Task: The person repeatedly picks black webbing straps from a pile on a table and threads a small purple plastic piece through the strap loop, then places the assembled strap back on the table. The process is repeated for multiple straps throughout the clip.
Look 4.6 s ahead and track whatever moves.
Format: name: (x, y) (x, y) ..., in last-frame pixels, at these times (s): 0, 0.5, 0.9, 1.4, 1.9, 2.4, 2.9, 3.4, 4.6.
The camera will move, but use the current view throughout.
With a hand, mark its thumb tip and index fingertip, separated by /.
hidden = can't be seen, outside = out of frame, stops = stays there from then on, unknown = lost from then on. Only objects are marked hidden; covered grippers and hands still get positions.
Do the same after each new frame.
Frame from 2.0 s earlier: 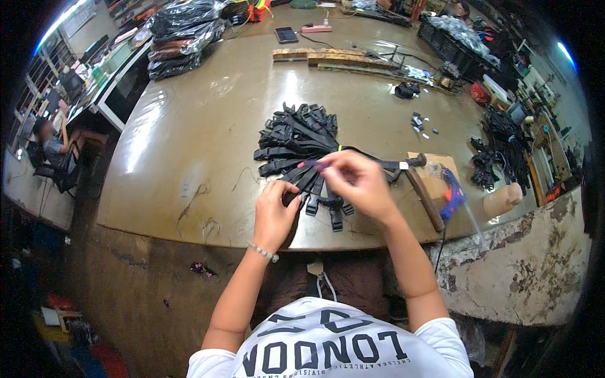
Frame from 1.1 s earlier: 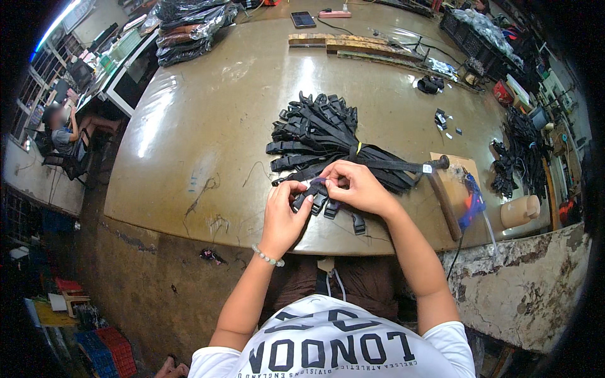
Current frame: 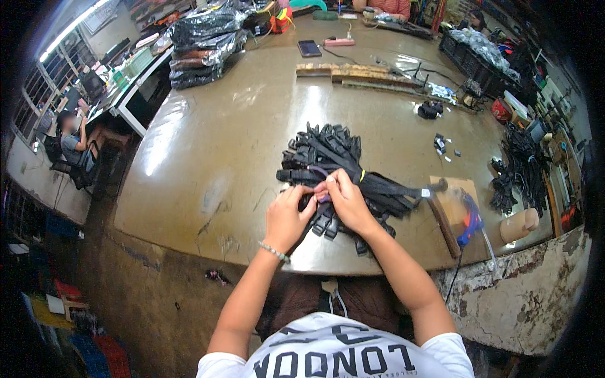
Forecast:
small purple plastic tool: (323, 174) (332, 177) (330, 182) (322, 190) (321, 192) (462, 174) (443, 187) (327, 183) (321, 187)
left hand: (313, 200)/(307, 195) (313, 199)/(311, 196) (310, 196)/(306, 194) (302, 193)/(297, 192) (300, 196)/(297, 194) (303, 194)/(300, 193) (299, 190)/(295, 190) (300, 191)/(296, 190) (312, 212)/(300, 212)
right hand: (327, 177)/(326, 183) (331, 180)/(329, 185) (330, 183)/(328, 189) (324, 193)/(325, 193) (325, 196)/(325, 195) (456, 183)/(452, 189) (448, 187)/(446, 196) (331, 183)/(326, 192) (328, 192)/(332, 193)

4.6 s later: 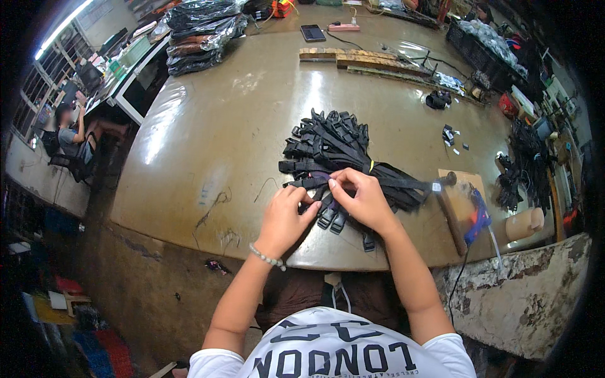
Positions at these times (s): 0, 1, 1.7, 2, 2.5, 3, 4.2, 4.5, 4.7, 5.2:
small purple plastic tool: (326, 177) (329, 196) (325, 166) (322, 175) (321, 176) (330, 167) (325, 192) (322, 180) (329, 167) (326, 165)
left hand: (316, 203)/(303, 203) (314, 204)/(308, 192) (310, 178)/(306, 175) (306, 177)/(301, 175) unknown
right hand: (334, 182)/(337, 184) (335, 198)/(338, 194) (331, 173)/(330, 176) (328, 182)/(328, 180) (326, 183)/(332, 187) (334, 170)/(332, 177) (329, 200)/(336, 197) (327, 185)/(333, 187) (332, 172)/(333, 178) (332, 169)/(327, 175)

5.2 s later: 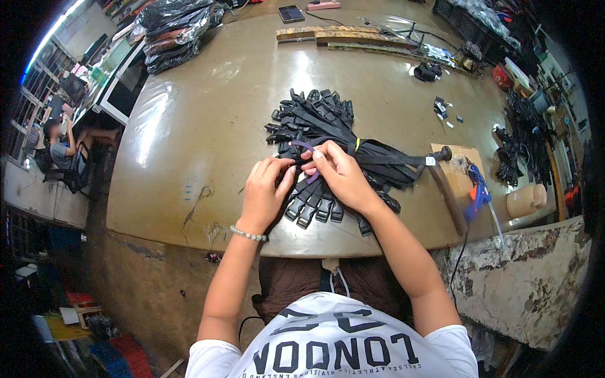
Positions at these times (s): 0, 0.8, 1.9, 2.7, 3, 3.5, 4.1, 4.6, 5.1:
small purple plastic tool: (308, 147) (303, 164) (301, 166) (307, 160) (314, 153) (315, 149) (321, 174) (318, 154) (314, 157)
left hand: (290, 171)/(287, 164) (283, 166)/(277, 166) (285, 176)/(280, 172) (295, 256)/(294, 238) (286, 188)/(278, 183) (297, 176)/(282, 163) (296, 167)/(291, 161) (296, 183)/(292, 173) (298, 165)/(298, 168)
right hand: (315, 151)/(310, 157) (310, 173)/(317, 171) (310, 171)/(316, 170) (314, 165)/(316, 165) (320, 156)/(320, 163) (321, 154)/(323, 160) (326, 179)/(329, 176) (322, 160)/(323, 160) (322, 159)/(326, 166)

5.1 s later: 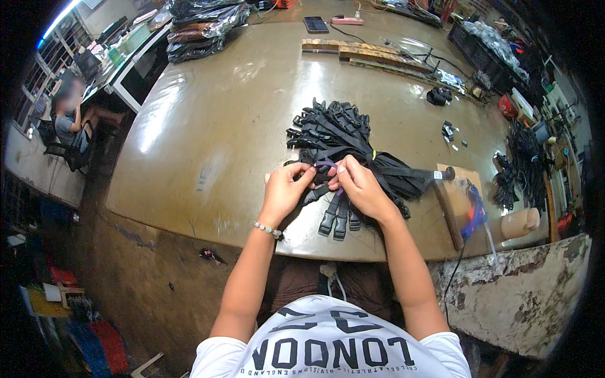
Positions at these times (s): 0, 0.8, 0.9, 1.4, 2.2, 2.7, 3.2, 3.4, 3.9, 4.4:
small purple plastic tool: (330, 164) (322, 173) (321, 173) (322, 174) (347, 151) (341, 160) (331, 166) (330, 168) (382, 136) (353, 144)
left hand: (313, 171)/(311, 173) (305, 166)/(301, 167) (304, 166)/(300, 167) (302, 164)/(296, 165) (318, 181)/(312, 174) (316, 162)/(309, 163) (317, 164)/(310, 165) (312, 160)/(307, 162) (294, 158)/(288, 150) (317, 197)/(317, 187)
right hand: (338, 167)/(339, 174) (329, 184)/(334, 177) (328, 184)/(332, 176) (331, 182)/(335, 176) (352, 154)/(350, 158) (343, 166)/(349, 171) (336, 173)/(345, 177) (337, 172)/(344, 175) (385, 139)/(374, 145) (358, 150)/(352, 159)

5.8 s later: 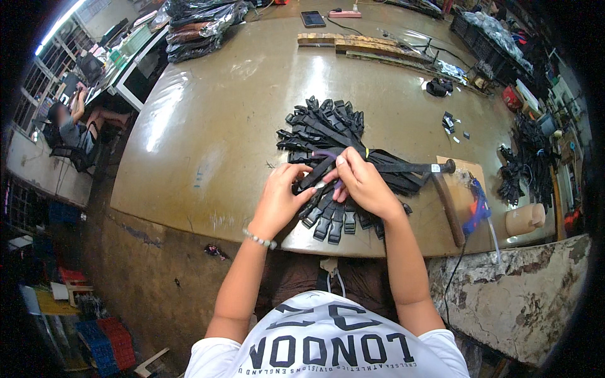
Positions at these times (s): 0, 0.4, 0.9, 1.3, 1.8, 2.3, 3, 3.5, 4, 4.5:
small purple plastic tool: (331, 154) (327, 141) (315, 165) (312, 165) (316, 156) (312, 164) (320, 152) (315, 167) (315, 156) (318, 157)
left hand: (309, 186)/(305, 170) (306, 173)/(305, 165) (294, 165)/(290, 166) (288, 159)/(283, 163) (296, 170)/(291, 166) (297, 167)/(291, 166) (303, 180)/(299, 172) (299, 173)/(295, 171) (296, 175)/(293, 165) (294, 164)/(295, 161)
right hand: (338, 158)/(339, 168) (333, 149)/(329, 156) (322, 170)/(327, 170) (321, 169)/(327, 169) (322, 164)/(326, 166) (319, 170)/(321, 166) (325, 158)/(326, 163) (322, 176)/(321, 169) (325, 163)/(326, 158) (326, 166)/(326, 158)

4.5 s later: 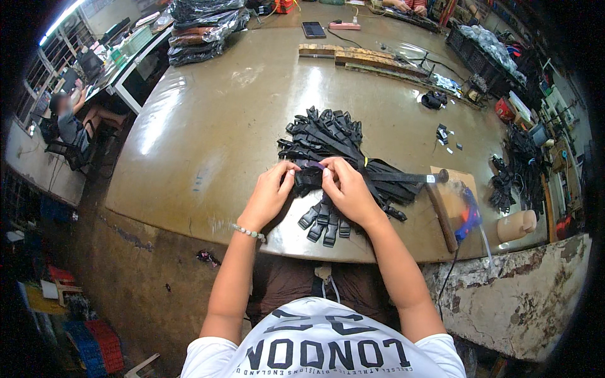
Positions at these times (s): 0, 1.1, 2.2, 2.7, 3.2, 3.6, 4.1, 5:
small purple plastic tool: (317, 165) (313, 171) (326, 172) (325, 184) (325, 190) (320, 197) (367, 153) (342, 142)
left hand: (293, 172)/(294, 169) (292, 174)/(287, 169) (310, 202)/(308, 199) (302, 197)/(298, 196) (310, 201)/(302, 201) (305, 200)/(298, 201) (294, 184)/(280, 178) (324, 169)/(321, 164)
right hand: (325, 174)/(325, 166) (321, 177)/(323, 170) (334, 179)/(338, 180) (332, 187)/(335, 190) (331, 193)/(337, 199) (328, 200)/(335, 203) (377, 158)/(366, 163) (346, 146)/(340, 155)

